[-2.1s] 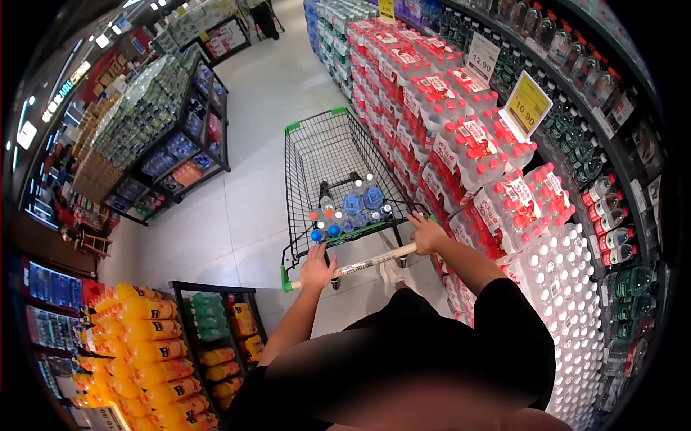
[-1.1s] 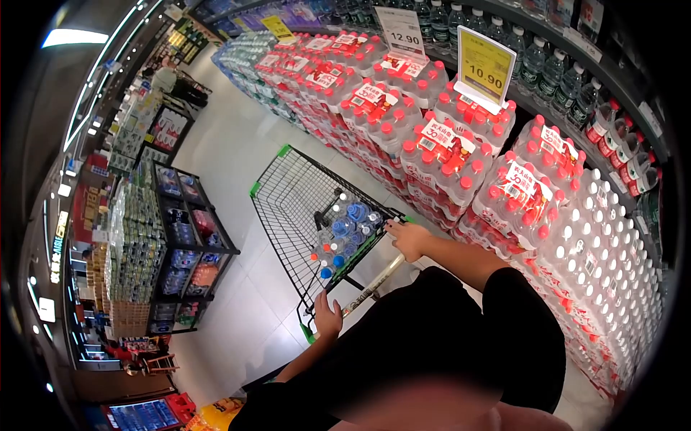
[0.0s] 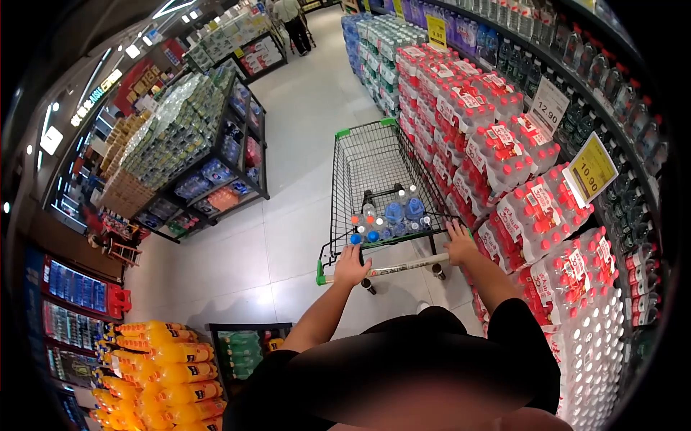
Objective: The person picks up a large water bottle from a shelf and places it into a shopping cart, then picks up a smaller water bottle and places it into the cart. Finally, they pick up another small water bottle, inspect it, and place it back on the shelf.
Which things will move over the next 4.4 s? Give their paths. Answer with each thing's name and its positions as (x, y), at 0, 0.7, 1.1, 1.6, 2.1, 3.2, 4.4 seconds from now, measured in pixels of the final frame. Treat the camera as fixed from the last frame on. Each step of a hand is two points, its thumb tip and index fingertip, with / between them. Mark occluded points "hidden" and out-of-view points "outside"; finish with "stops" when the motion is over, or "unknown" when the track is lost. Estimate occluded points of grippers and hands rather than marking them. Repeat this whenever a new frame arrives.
black wire shopping cart with green corners: (382, 194) (372, 228) (376, 241) (383, 247) (382, 245) (408, 254) (436, 229)
left hand: (369, 260)/(357, 244) (346, 279)/(338, 271) (345, 282)/(338, 276) (344, 285)/(338, 278) (343, 284)/(338, 278) (360, 309)/(354, 304) (441, 271)/(427, 274)
right hand: (451, 257)/(448, 247) (436, 304)/(439, 292) (431, 311)/(434, 301) (431, 315)/(432, 309) (430, 311)/(433, 307) (449, 329)/(448, 326) (474, 324)/(475, 321)

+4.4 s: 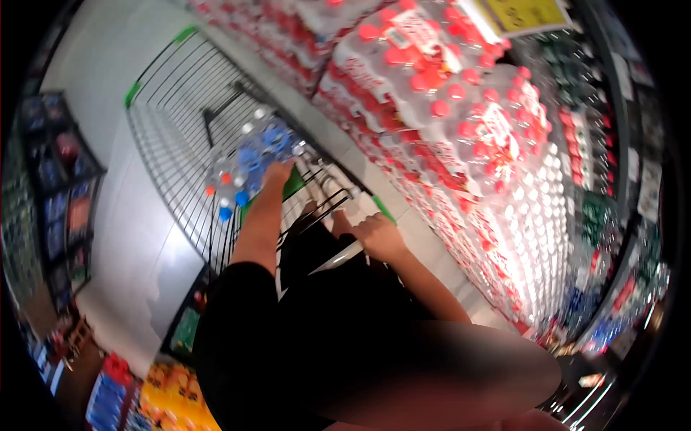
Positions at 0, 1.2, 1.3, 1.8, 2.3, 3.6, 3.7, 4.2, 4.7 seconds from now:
black wire shopping cart with green corners: (235, 156) (298, 205) (298, 223) (301, 214) (310, 191) (346, 204) stops
white-capped water bottle with tiger label: (248, 134) (248, 134) (248, 134) (248, 134) (310, 140) (477, 257) (501, 252) (532, 249) (562, 237)
left hand: (293, 159)/(278, 167) (284, 231)/(280, 231) (286, 237)/(285, 239) (278, 208)/(271, 200) (309, 141)/(295, 126) (546, 319)/(547, 295) (566, 299)/(569, 274) (565, 261)/(572, 242) (573, 273)/(586, 244)
right hand: (362, 240)/(361, 236) (390, 251)/(388, 245) (398, 252)/(397, 247) (416, 246)/(414, 242) (417, 248)/(415, 242) (481, 305)/(498, 263) (495, 300)/(509, 261) (527, 284)/(532, 261) (544, 263)/(562, 247)

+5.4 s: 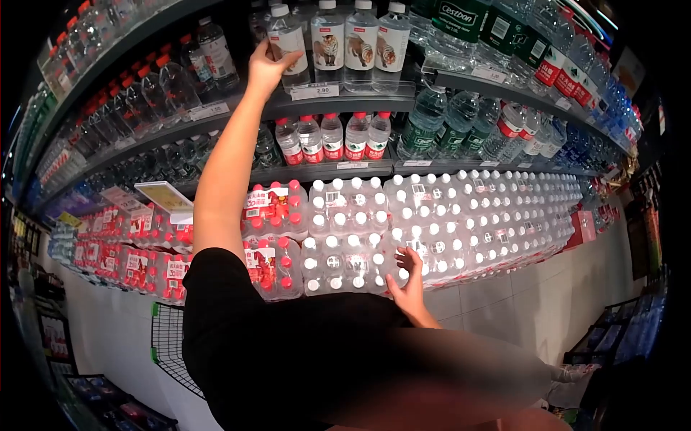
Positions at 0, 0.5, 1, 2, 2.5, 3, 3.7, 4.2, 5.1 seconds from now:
left hand: (302, 52)/(286, 39) (275, 85)/(264, 77) (244, 270)/(236, 266) (262, 355)/(241, 349) (270, 354)/(261, 351) (281, 363)/(275, 362) (261, 379)/(256, 380) (223, 357)/(231, 356) (216, 333)/(214, 335)
right hand: (385, 276)/(407, 248) (364, 277)/(377, 249) (338, 286)/(336, 258) (375, 78)/(397, 62) (379, 81)/(394, 61) (376, 122)/(403, 93) (308, 269)/(299, 246) (289, 291)/(276, 265) (289, 290)/(276, 263)

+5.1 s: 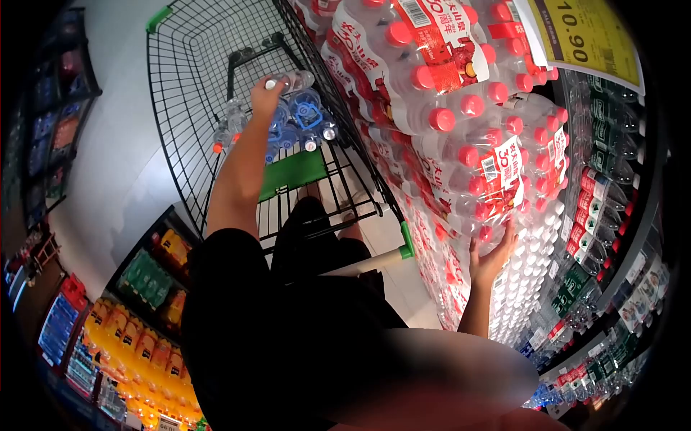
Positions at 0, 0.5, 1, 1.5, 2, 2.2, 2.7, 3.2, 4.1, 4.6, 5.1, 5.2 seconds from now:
black wire shopping cart with green corners: (259, 129) (259, 129) (259, 129) (259, 129) (259, 129) (259, 129) (259, 129) (259, 129) (259, 129) (259, 129) (256, 139) (255, 143)
white-capped water bottle with tiger label: (289, 82) (296, 187) (437, 393) (477, 361) (602, 330) hidden hidden hidden hidden hidden hidden hidden
left hand: (284, 80)/(272, 76) (206, 206)/(235, 177) (462, 402)/(466, 386) (470, 395)/(500, 363) (581, 341)/(610, 327) unknown
right hand: (474, 237)/(512, 221) (475, 270)/(506, 262) (426, 366)/(457, 343) (444, 369)/(469, 348) (485, 330)/(507, 321) (479, 326)/(496, 319) (465, 325)/(477, 324) (466, 318)/(478, 314) (448, 326)/(453, 316) (410, 329)/(415, 318) (385, 325)/(391, 314) (374, 325)/(380, 314)

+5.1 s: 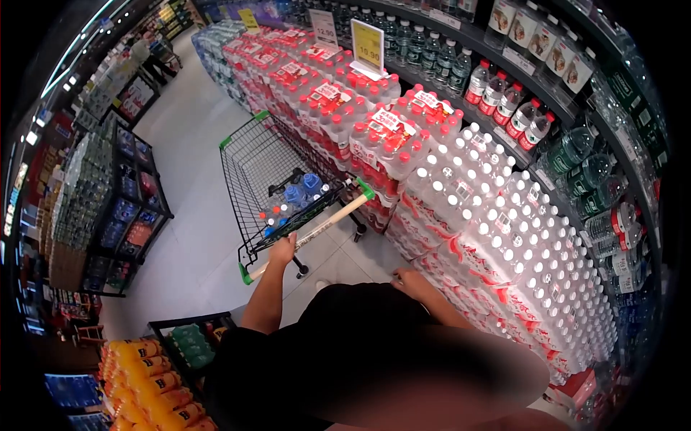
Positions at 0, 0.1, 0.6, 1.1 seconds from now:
black wire shopping cart with green corners: (283, 189) (271, 193) (216, 213) (216, 209)
left hand: (294, 232)/(292, 251) (293, 234)/(293, 252) (267, 258)/(265, 252) (248, 262)/(243, 253)
right hand: (391, 283)/(395, 275) (377, 283)/(382, 274) (315, 254)/(314, 241) (306, 243)/(309, 228)

